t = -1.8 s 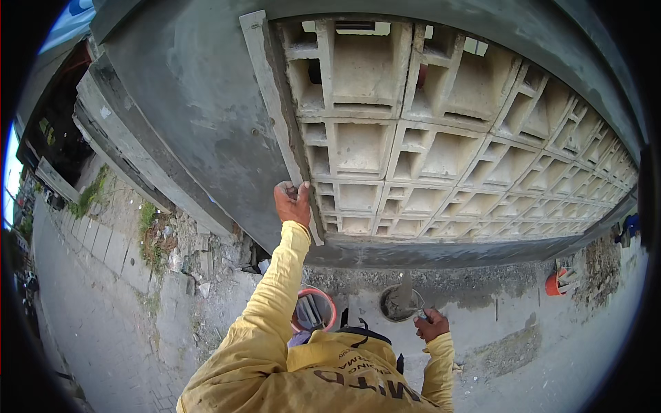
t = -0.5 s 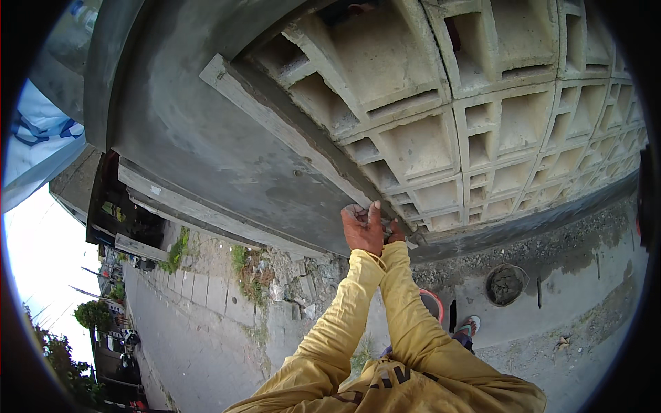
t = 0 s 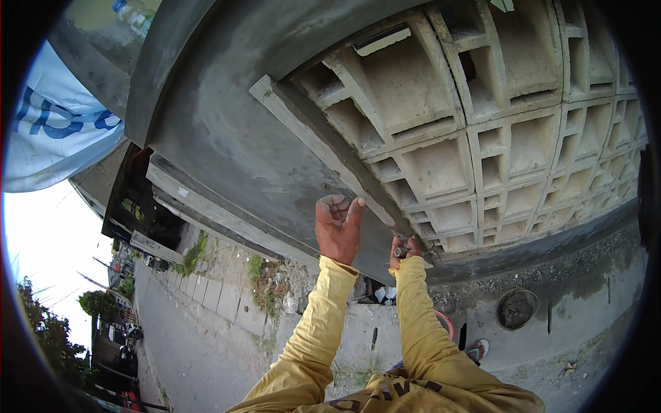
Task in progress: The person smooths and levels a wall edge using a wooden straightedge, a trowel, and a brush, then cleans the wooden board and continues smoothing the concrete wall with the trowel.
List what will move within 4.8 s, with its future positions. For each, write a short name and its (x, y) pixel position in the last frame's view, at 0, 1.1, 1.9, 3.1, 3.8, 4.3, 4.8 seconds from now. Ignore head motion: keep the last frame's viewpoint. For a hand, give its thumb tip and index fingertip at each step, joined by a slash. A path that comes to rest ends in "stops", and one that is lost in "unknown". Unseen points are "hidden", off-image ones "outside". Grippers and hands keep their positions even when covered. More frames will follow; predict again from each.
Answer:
long wooden straightedge board: (353, 181) (349, 177) (349, 175) (365, 196) (364, 197) (351, 192) (336, 214)
steel trowel with blue handle: (402, 250) (402, 248) (402, 247) (396, 245) (392, 243) (381, 237) (380, 264)
left hand: (359, 202)/(342, 201) (302, 114)/(278, 128) (300, 112)/(281, 125) (293, 106)/(272, 116) (285, 103)/(268, 113) (261, 95)/(252, 109) (249, 153)/(249, 153)
right hand: (413, 235)/(410, 237) (412, 234)/(411, 233) (412, 234)/(413, 233) (407, 232)/(406, 235) (405, 232)/(400, 235) (398, 226)/(390, 227) (392, 250)/(390, 251)

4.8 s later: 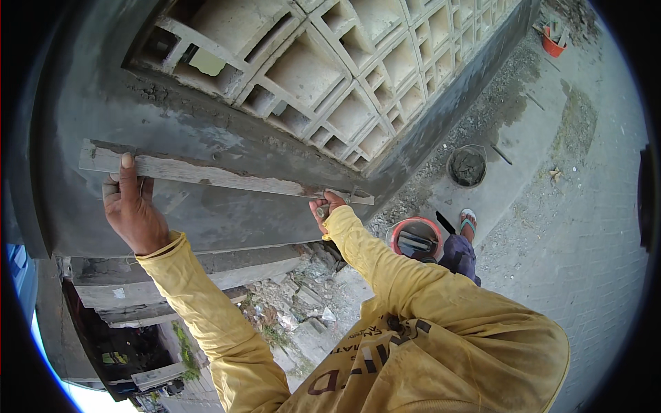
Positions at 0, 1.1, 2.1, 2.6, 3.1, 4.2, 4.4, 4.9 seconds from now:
long wooden straightedge board: (248, 182) (350, 259) (548, 190) (494, 248) (479, 307) (463, 366) (465, 396) (461, 383)
steel trowel with blue handle: (324, 210) (465, 208) (545, 215) (532, 188) (532, 189) (516, 235) (506, 249) (484, 298)
left hand: (127, 157)/(129, 163) (285, 247)/(279, 229) (475, 164)/(494, 153) outside outside outside outside outside/(413, 396)
right hand: (325, 190)/(324, 192) (467, 213)/(464, 225) (536, 224)/(535, 226) (533, 211)/(536, 205) (539, 213)/(540, 205) (529, 255)/(527, 237) (520, 272)/(518, 252) (502, 315)/(498, 298)

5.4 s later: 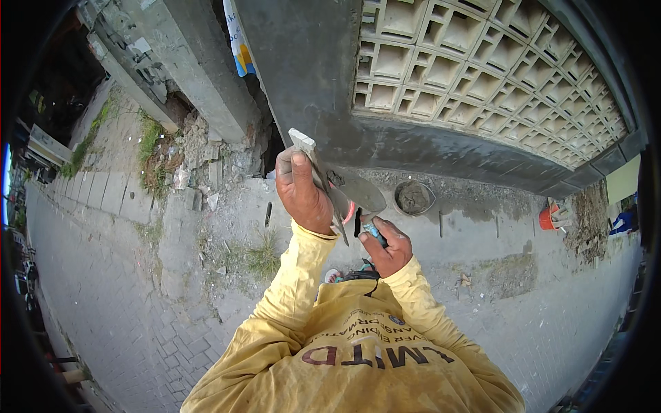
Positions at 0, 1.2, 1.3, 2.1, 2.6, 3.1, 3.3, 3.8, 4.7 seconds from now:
long wooden straightedge board: (328, 191) (310, 196) (315, 199) (365, 179) (379, 176) (354, 192) (354, 193) (355, 176) (415, 140)
steel trowel with blue handle: (364, 200) (443, 218) (447, 214) (421, 187) (380, 176) (460, 210) (458, 213) (443, 213) (417, 164)
left hand: (293, 159)/(305, 151) (137, 170)/(151, 161) (146, 169)/(158, 161) (223, 145)/(234, 140) (284, 150)/(271, 142) (200, 145)/(214, 139) (190, 141)/(206, 139) (213, 107)/(230, 98) (394, 108)/(395, 110)
right hand: (365, 238)/(372, 219) (434, 239)/(443, 233) (439, 233)/(449, 227) (424, 204)/(428, 195) (394, 199)/(394, 188) (460, 228)/(464, 222) (459, 231)/(463, 225) (445, 232)/(447, 227) (420, 194)/(423, 184)

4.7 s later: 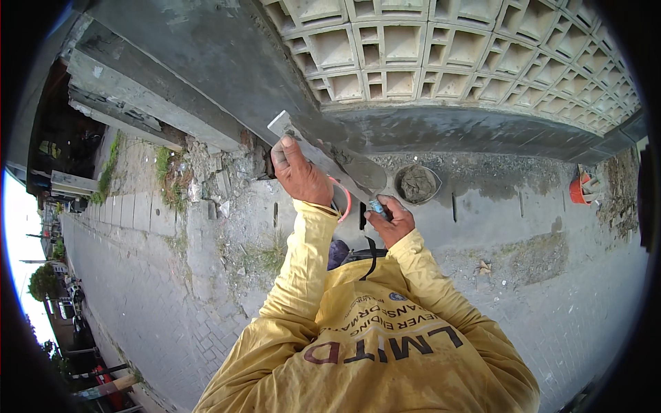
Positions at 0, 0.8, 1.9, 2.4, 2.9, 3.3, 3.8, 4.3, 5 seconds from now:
long wooden straightedge board: (328, 168) (324, 175) (316, 163) (317, 167) (333, 169) (349, 174) (323, 165) (335, 232) (344, 253)
steel trowel with blue handle: (367, 178) (408, 195) (361, 182) (375, 172) (367, 193) (338, 167) (322, 146) (409, 209) (402, 227)
left hand: (286, 141)/(298, 135) (210, 152)/(230, 139) (243, 152)/(259, 141) (240, 150)/(250, 132) (235, 144)/(237, 135) (270, 143)/(282, 140) (280, 146)/(287, 142) (255, 186)/(264, 186) (269, 205)/(278, 206)
right hand: (369, 214)/(378, 200) (409, 225)/(414, 217) (369, 223)/(374, 206) (372, 217)/(375, 199) (370, 224)/(376, 211) (344, 201)/(353, 188) (328, 183)/(337, 170) (394, 221)/(397, 224) (376, 240)/(379, 241)

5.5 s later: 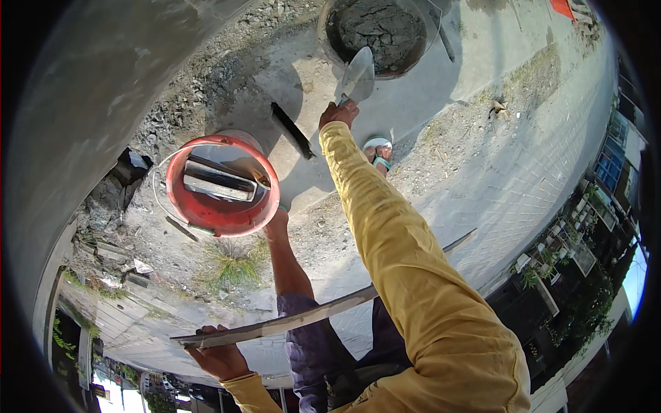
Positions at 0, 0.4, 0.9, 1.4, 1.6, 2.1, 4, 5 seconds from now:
long wooden straightedge board: (328, 309) (303, 284) (255, 248) (214, 318) (191, 351) hidden hidden hidden
steel trowel with blue handle: (356, 78) (336, 125) (370, 48) stops
wooden-handled paintbrush: hidden hidden hidden hidden (252, 166) (248, 277) outside (511, 162)
left hand: (185, 350)/(190, 336) (175, 324)/(180, 310) (149, 295)/(151, 280) (142, 354)/(140, 345) (136, 383)/(132, 375) unknown
right hand: (322, 112)/(339, 103) (337, 162)/(342, 147) (379, 81)/(385, 66) (266, 175)/(268, 165) (267, 180)/(272, 176) (342, 314)/(306, 287) unknown

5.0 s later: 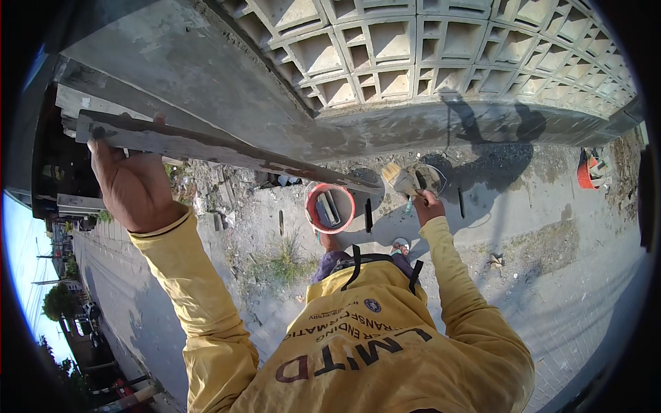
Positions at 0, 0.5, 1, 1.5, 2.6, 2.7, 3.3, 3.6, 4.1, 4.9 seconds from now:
long wooden straightedge board: (274, 162) (309, 166) (286, 155) (275, 166) (263, 144) (273, 158) (339, 185) (393, 176) (430, 170) (412, 155)
wooden-handled paintbrush: (403, 183) (307, 120) (370, 186) (430, 199) (330, 210) (330, 210) (330, 210) (330, 210) hidden hidden
left hand: (95, 143)/(100, 118) (245, 120)/(249, 119) (151, 119)/(159, 105) (116, 150)/(124, 136) (186, 140)/(190, 130) (180, 153)/(186, 145) (234, 177)/(240, 172) (276, 185)/(282, 181) (363, 182)/(367, 176) (376, 161)/(379, 159)
right hand: (415, 199)/(417, 192) (336, 156)/(341, 139) (388, 204)/(390, 194) (436, 210)/(440, 208) (333, 226)/(335, 228) (327, 204)/(328, 209) (402, 196)/(401, 197) (452, 178)/(451, 175) (483, 172)/(481, 168) (449, 158)/(446, 158)

